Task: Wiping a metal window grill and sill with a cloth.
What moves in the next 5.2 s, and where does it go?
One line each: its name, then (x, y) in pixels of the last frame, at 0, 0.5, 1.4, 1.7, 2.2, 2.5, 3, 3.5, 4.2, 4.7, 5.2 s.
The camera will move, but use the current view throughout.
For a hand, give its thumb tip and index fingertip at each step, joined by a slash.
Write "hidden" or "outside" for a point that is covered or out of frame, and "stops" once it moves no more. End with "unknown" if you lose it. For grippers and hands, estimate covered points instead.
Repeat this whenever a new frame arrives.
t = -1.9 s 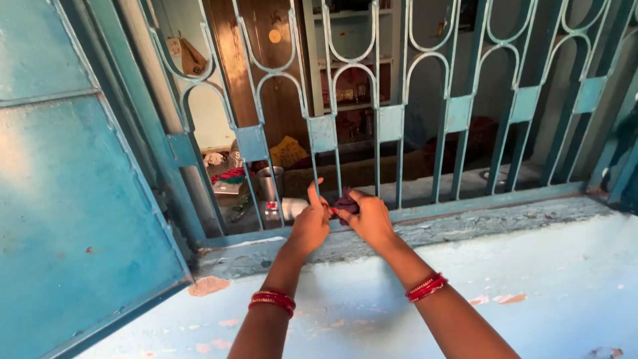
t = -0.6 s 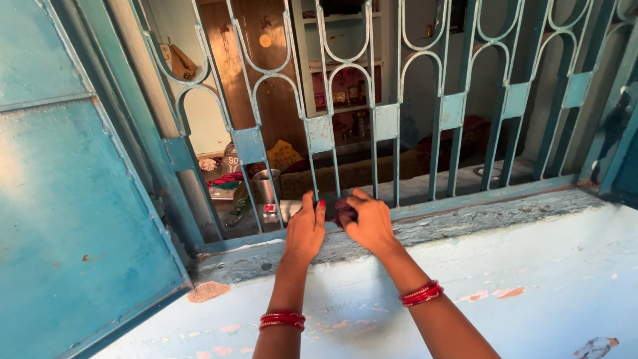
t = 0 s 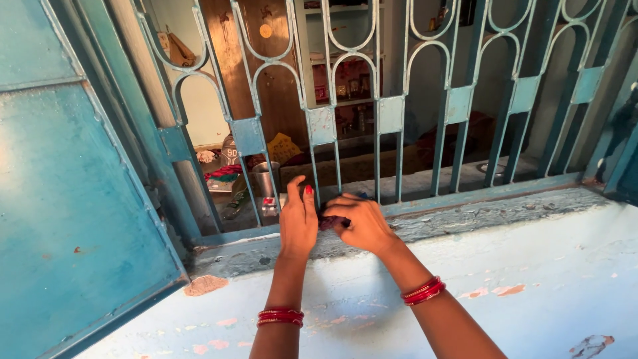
maroon cloth: (334, 220) (337, 224) (331, 224) (338, 224) (349, 207) (349, 203) (395, 195) (389, 200) (391, 204) stops
white and purple bottle: (274, 204) (274, 204) (274, 204) (274, 204) (274, 204) (274, 204) (274, 204) (274, 204) (274, 204) (274, 204) (286, 211)
left hand: (307, 188)/(302, 175) (305, 189)/(300, 175) (301, 190)/(296, 176) (301, 189)/(296, 176) (301, 188)/(296, 176) (324, 198)/(319, 188) (323, 203)/(319, 190) (322, 205)/(319, 192) (322, 201)/(317, 187) (228, 193)/(228, 178) (274, 204)/(277, 197)
right hand: (339, 222)/(329, 216) (347, 222)/(337, 221) (345, 225)/(328, 220) (351, 222)/(342, 218) (359, 209)/(354, 201) (352, 206)/(348, 196) (407, 202)/(403, 193) (395, 205)/(384, 197) (402, 207)/(395, 199) stops

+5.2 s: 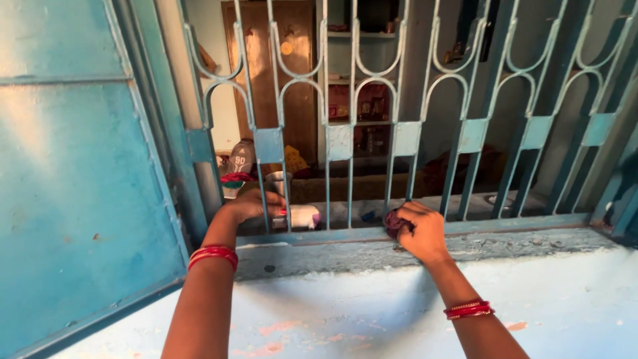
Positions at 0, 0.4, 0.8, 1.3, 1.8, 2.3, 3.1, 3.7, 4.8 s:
white and purple bottle: (299, 216) (295, 206) (266, 180) (246, 178) (250, 185) (245, 180) (253, 199) (253, 203) (251, 205)
left hand: (282, 212)/(285, 206) (277, 213)/(281, 205) (259, 194)/(265, 181) (257, 189)/(252, 174) (262, 203)/(256, 175) (259, 189)/(254, 176) (257, 198)/(251, 179) (265, 197)/(263, 186) (248, 185)/(241, 167)

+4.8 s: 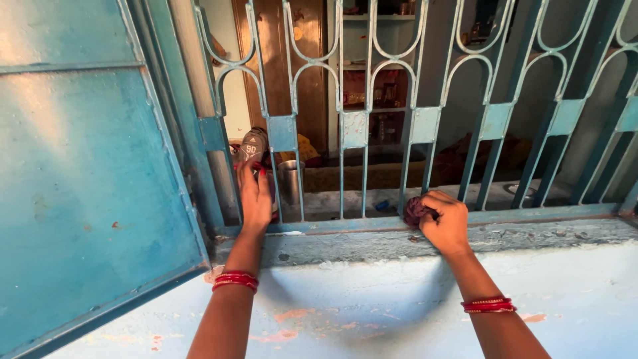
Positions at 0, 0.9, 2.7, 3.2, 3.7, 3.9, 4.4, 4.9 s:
maroon cloth: (416, 210) (336, 210) (351, 187) (365, 182) (378, 137) (365, 132) (372, 165) (370, 186)
left hand: (261, 174)/(254, 157) (282, 278)/(275, 255) unknown
right hand: (429, 215)/(422, 205) (349, 227)/(335, 212) (353, 204)/(353, 180) (369, 195)/(377, 171) (373, 145)/(381, 125) (360, 140)/(363, 127) (358, 176)/(362, 183) (355, 197)/(364, 204)

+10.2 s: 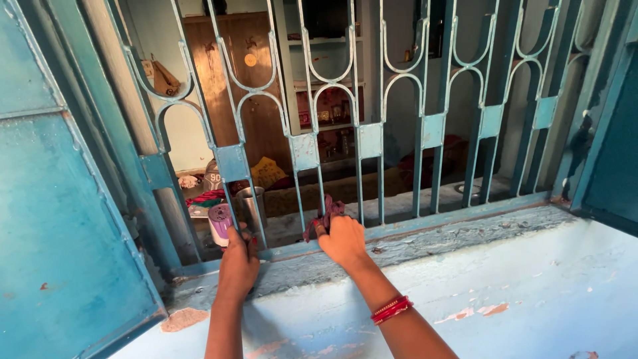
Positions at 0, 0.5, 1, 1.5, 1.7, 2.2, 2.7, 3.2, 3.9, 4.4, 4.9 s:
maroon cloth: (330, 213) (331, 204) (326, 164) (324, 180) (323, 182) (331, 160) (329, 167) (332, 208) (384, 103) (359, 127) (367, 145)
right hand: (317, 225)/(332, 234) (316, 213)/(332, 228) (309, 174)/(321, 189) (311, 185)/(321, 196) (310, 188)/(321, 200) (308, 178)/(319, 177) (309, 174)/(319, 184) (313, 224)/(325, 214) (391, 118)/(379, 88) (352, 149)/(362, 114) (373, 163)/(377, 127)

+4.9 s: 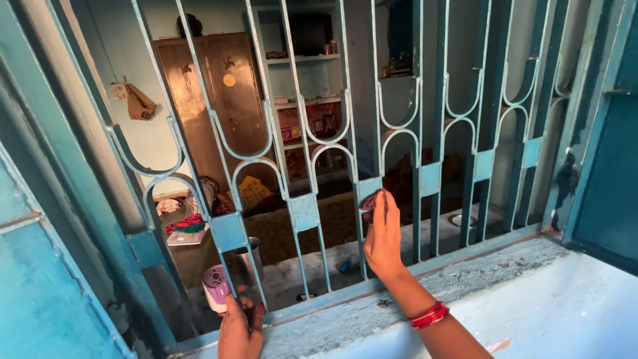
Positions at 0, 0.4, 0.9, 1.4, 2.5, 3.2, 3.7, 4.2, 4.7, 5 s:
maroon cloth: (370, 206) (382, 214) (383, 255) (382, 204) (379, 256) (382, 223) (378, 252) (375, 243) (371, 224) (367, 221)
right hand: (376, 222)/(380, 192) (377, 225)/(388, 204) (383, 264)/(388, 253) (377, 217)/(382, 186) (376, 262)/(382, 247) (377, 234)/(385, 212) (380, 267)/(381, 253) (363, 248)/(380, 230) (353, 231)/(369, 217) (351, 224)/(366, 215)

